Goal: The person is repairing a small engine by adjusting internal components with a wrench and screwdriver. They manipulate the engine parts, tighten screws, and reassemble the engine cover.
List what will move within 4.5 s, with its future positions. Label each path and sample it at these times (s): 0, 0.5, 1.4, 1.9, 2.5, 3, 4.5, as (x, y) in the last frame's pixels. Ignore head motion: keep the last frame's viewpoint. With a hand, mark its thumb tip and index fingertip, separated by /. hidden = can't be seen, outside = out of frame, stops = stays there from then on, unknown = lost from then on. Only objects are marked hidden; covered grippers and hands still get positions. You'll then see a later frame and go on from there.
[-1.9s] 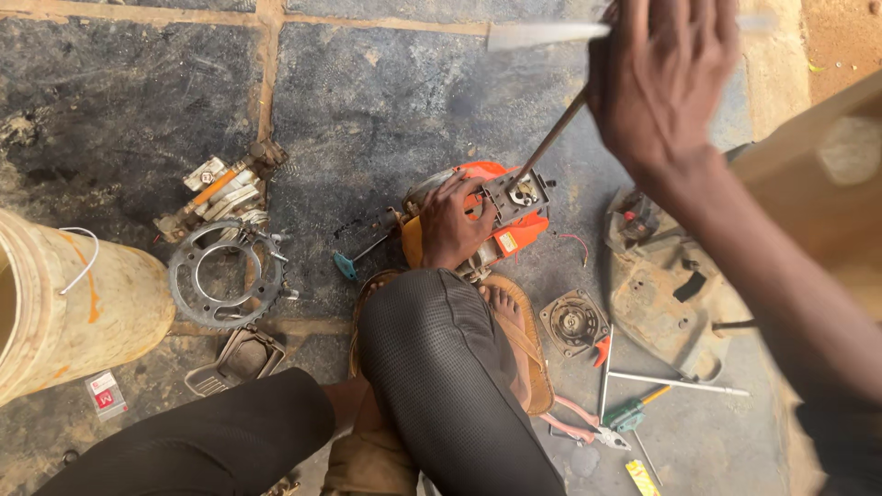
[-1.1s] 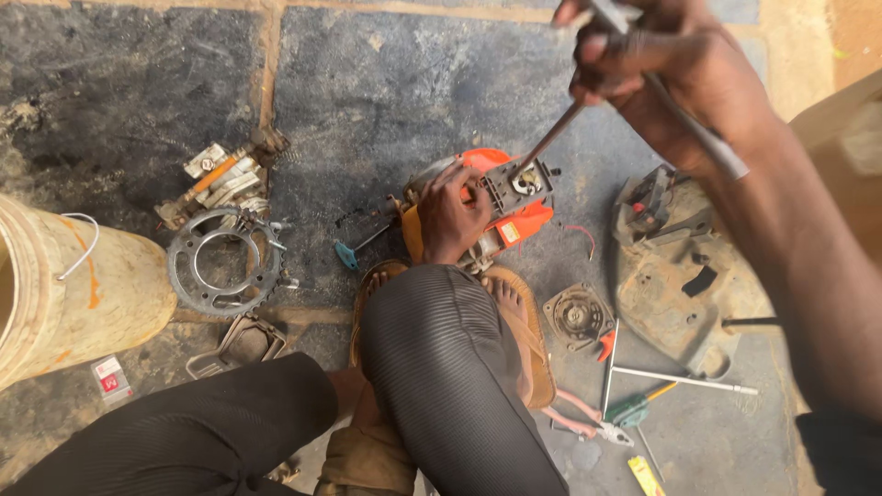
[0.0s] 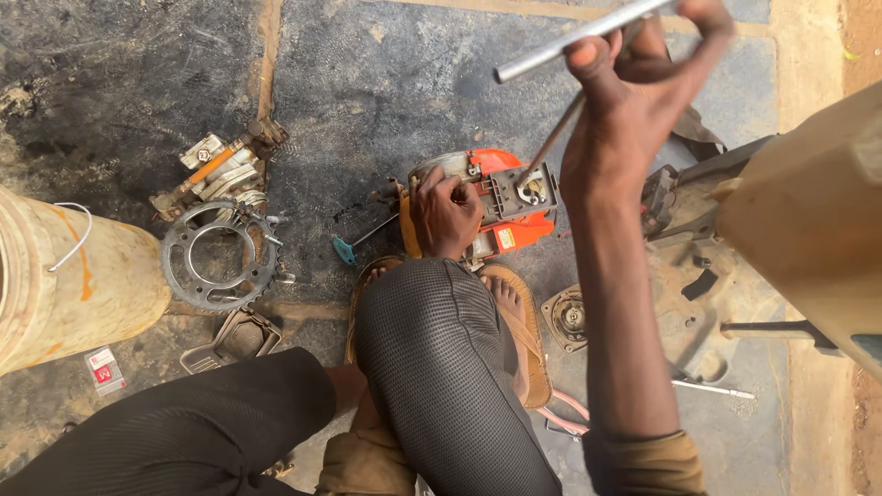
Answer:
steel T-handle socket wrench: (575, 106) (581, 111) (603, 116) (589, 133) (601, 121) (622, 127) (591, 101)
left hand: (461, 185)/(458, 203) (464, 186)/(461, 199) (480, 173)/(479, 195) (483, 175)/(479, 199) (483, 174)/(477, 196) (486, 180)/(477, 202) (477, 171)/(470, 196)
right hand: (567, 38)/outside (613, 93)/(654, 59) (615, 87)/(656, 73) (615, 72)/(647, 73) (666, 58)/(681, 64) (634, 87)/(634, 67) (624, 32)/(636, 11)

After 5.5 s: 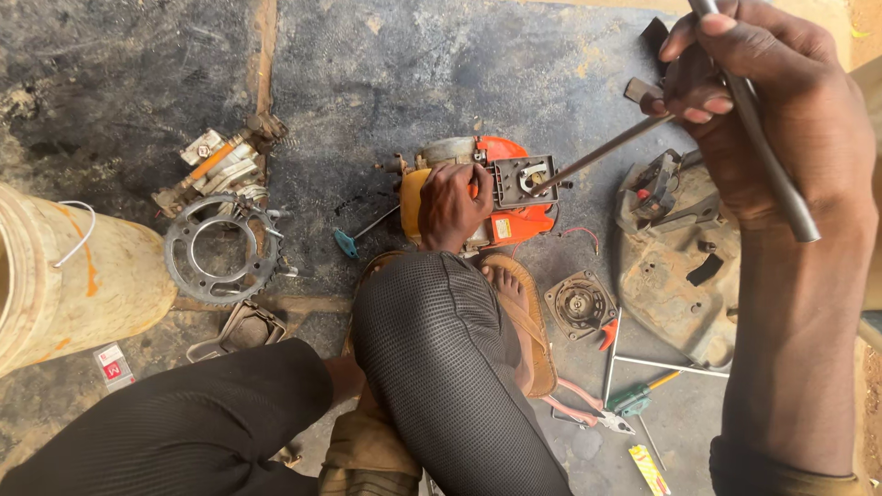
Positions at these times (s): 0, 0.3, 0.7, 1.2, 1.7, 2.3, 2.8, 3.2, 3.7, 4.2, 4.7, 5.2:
steel T-handle socket wrench: (645, 125) (620, 153) (628, 145) (610, 164) (598, 140) (621, 133) (609, 146) (654, 159) (636, 109) (629, 120) (627, 111) (626, 91)
right hand: (715, 27)/(685, 52) (661, 105)/(625, 127) (701, 118)/(657, 128) (650, 155)/(629, 150) (603, 124)/(597, 123) (697, 104)/(676, 85) (685, 87)/(681, 80) (751, 111)/(749, 105) (724, 59)/(704, 89) (715, 67)/(705, 69) (712, 54)/(702, 50) (689, 40)/(682, 46)

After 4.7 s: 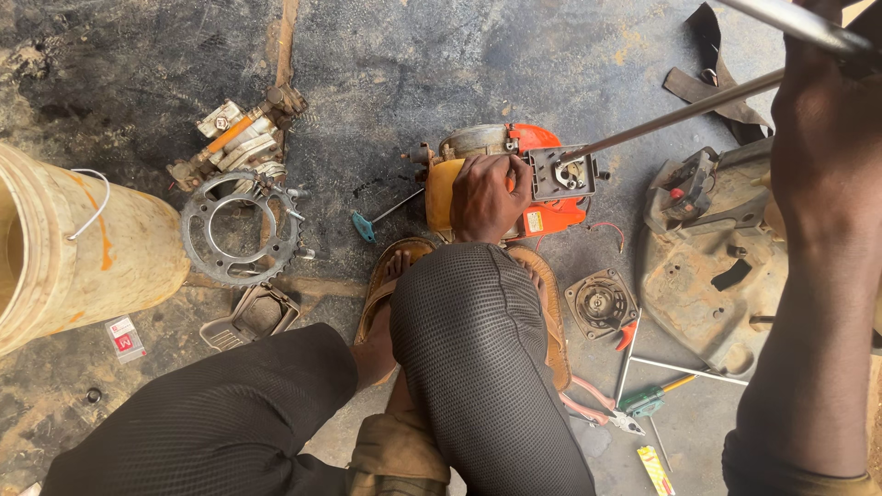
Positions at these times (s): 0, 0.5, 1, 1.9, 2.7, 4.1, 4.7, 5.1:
steel T-handle socket wrench: (703, 106) (706, 84) (646, 57) (627, 104) hidden (644, 474) (608, 449) (607, 436)
small orange engine with yellow fuel tank: (509, 182) (507, 184) (508, 183) (502, 183) (503, 178) (507, 171) (516, 157) (520, 156)
left hand: (521, 161)/(510, 178) (520, 162)/(509, 179) (520, 163)/(508, 178) (512, 158)/(502, 178) (509, 149)/(500, 174) (525, 155)/(501, 117) (560, 173)/(562, 100) (563, 174)/(564, 109)
right hand: (819, 47)/(800, 42) (796, 30)/(779, 36) (769, 27)/(758, 37) (717, 52)/(723, 22) unknown

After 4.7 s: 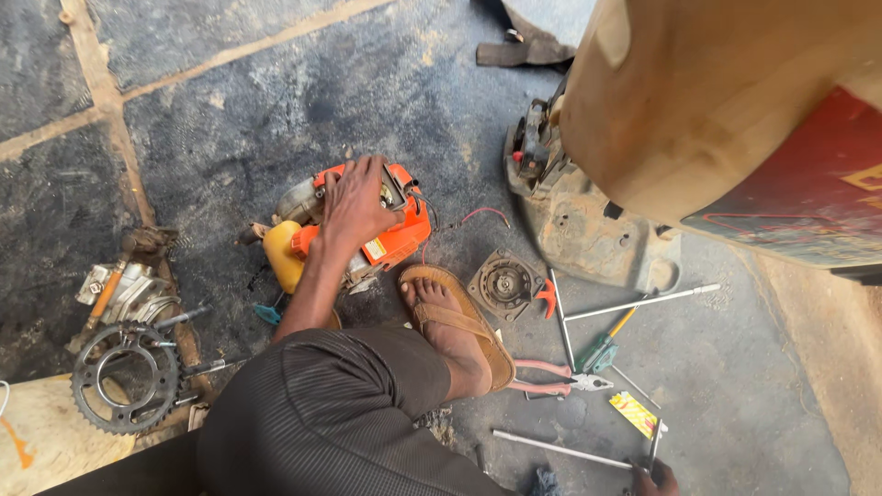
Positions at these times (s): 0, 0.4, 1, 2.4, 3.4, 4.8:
steel T-handle socket wrench: (579, 455) (556, 447) stops
small orange engine with yellow fuel tank: (353, 223) (350, 224) (346, 224) (337, 244) (293, 240) (289, 256)
left hand: (401, 223)/(378, 158) (399, 225)/(377, 168) (366, 238)/(342, 178) (316, 296)/(297, 252) (298, 297)/(278, 248) (305, 295)/(277, 253)
right hand: (627, 452)/(651, 448) (589, 403)/(604, 383) (417, 256)/(425, 209) (395, 283)/(380, 244) (292, 262)/(282, 244) (277, 230)/(270, 230)

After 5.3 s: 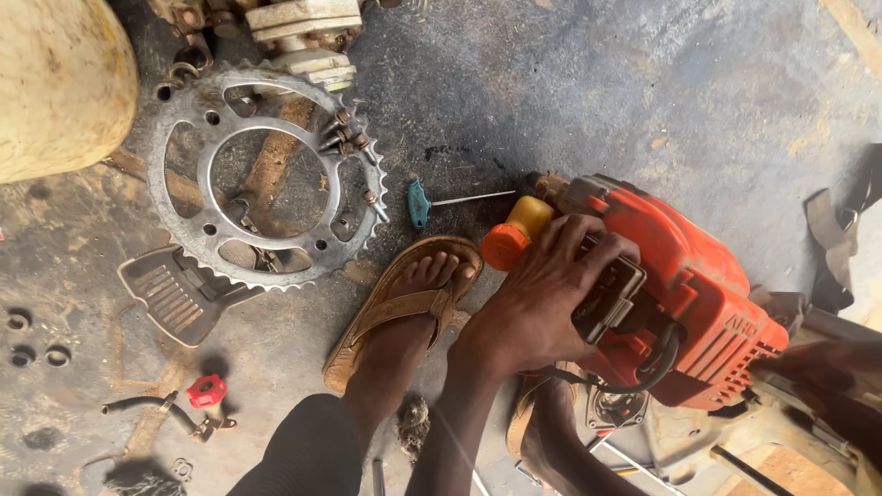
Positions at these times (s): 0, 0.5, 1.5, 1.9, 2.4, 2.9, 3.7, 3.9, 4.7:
small orange engine with yellow fuel tank: (641, 292) (622, 284) (616, 285) (613, 284) (608, 272) (613, 262) (606, 270) stops
black rubber hose: hidden hidden (748, 279) (776, 274) (788, 312) (705, 303) (668, 305) (663, 304) (676, 320)
left hand: (609, 378)/(627, 252) (605, 374)/(625, 238) (625, 347)/(680, 267) (640, 349)/(666, 272) (651, 328)/(677, 265) (639, 320)/(658, 253) (643, 340)/(630, 239) (637, 346)/(627, 245) (639, 358)/(625, 240)
right hand: (744, 328)/(723, 308) (806, 315)/(781, 301) (805, 290)/(787, 297) (809, 292)/(789, 310) (806, 313)/(788, 293) (708, 311)/(721, 270) (682, 332)/(654, 313) (677, 342)/(651, 323) (701, 341)/(666, 330)

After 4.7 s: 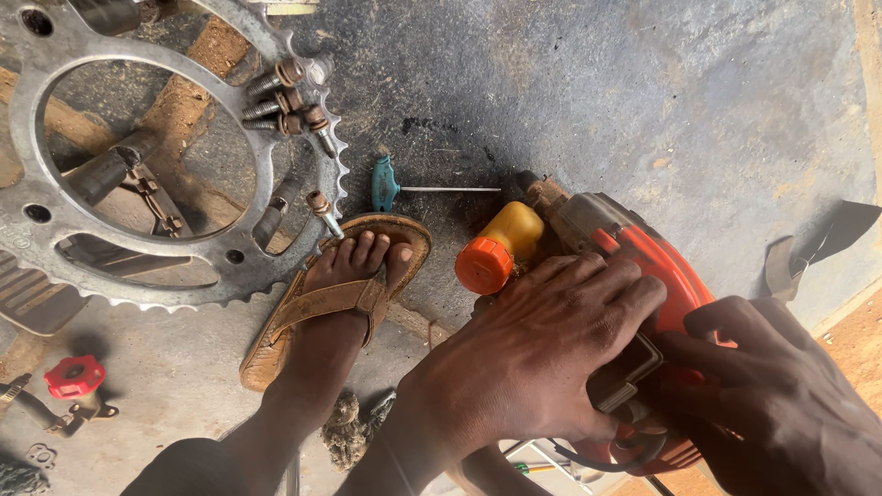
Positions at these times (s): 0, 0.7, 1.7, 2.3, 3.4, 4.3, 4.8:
small orange engine with yellow fuel tank: (606, 328) (619, 325) (621, 327) (633, 328) (635, 323) (634, 320) (648, 326)
black rubber hose: (661, 387) (667, 398) (655, 411) (654, 388) hidden (651, 362) (643, 366)
left hand: (626, 446)/(649, 295) (627, 449)/(648, 321) (642, 423)/(642, 365) (660, 392)/(633, 362) (673, 318)/(654, 335) (673, 312)/(641, 338) (662, 298)/(632, 328)
right hand: (682, 417)/(649, 397) (663, 404)/(669, 381) (643, 443)/(648, 392) (650, 405)/(654, 376) (629, 406)/(648, 369) (655, 397)/(661, 355) (647, 396)/(653, 322)

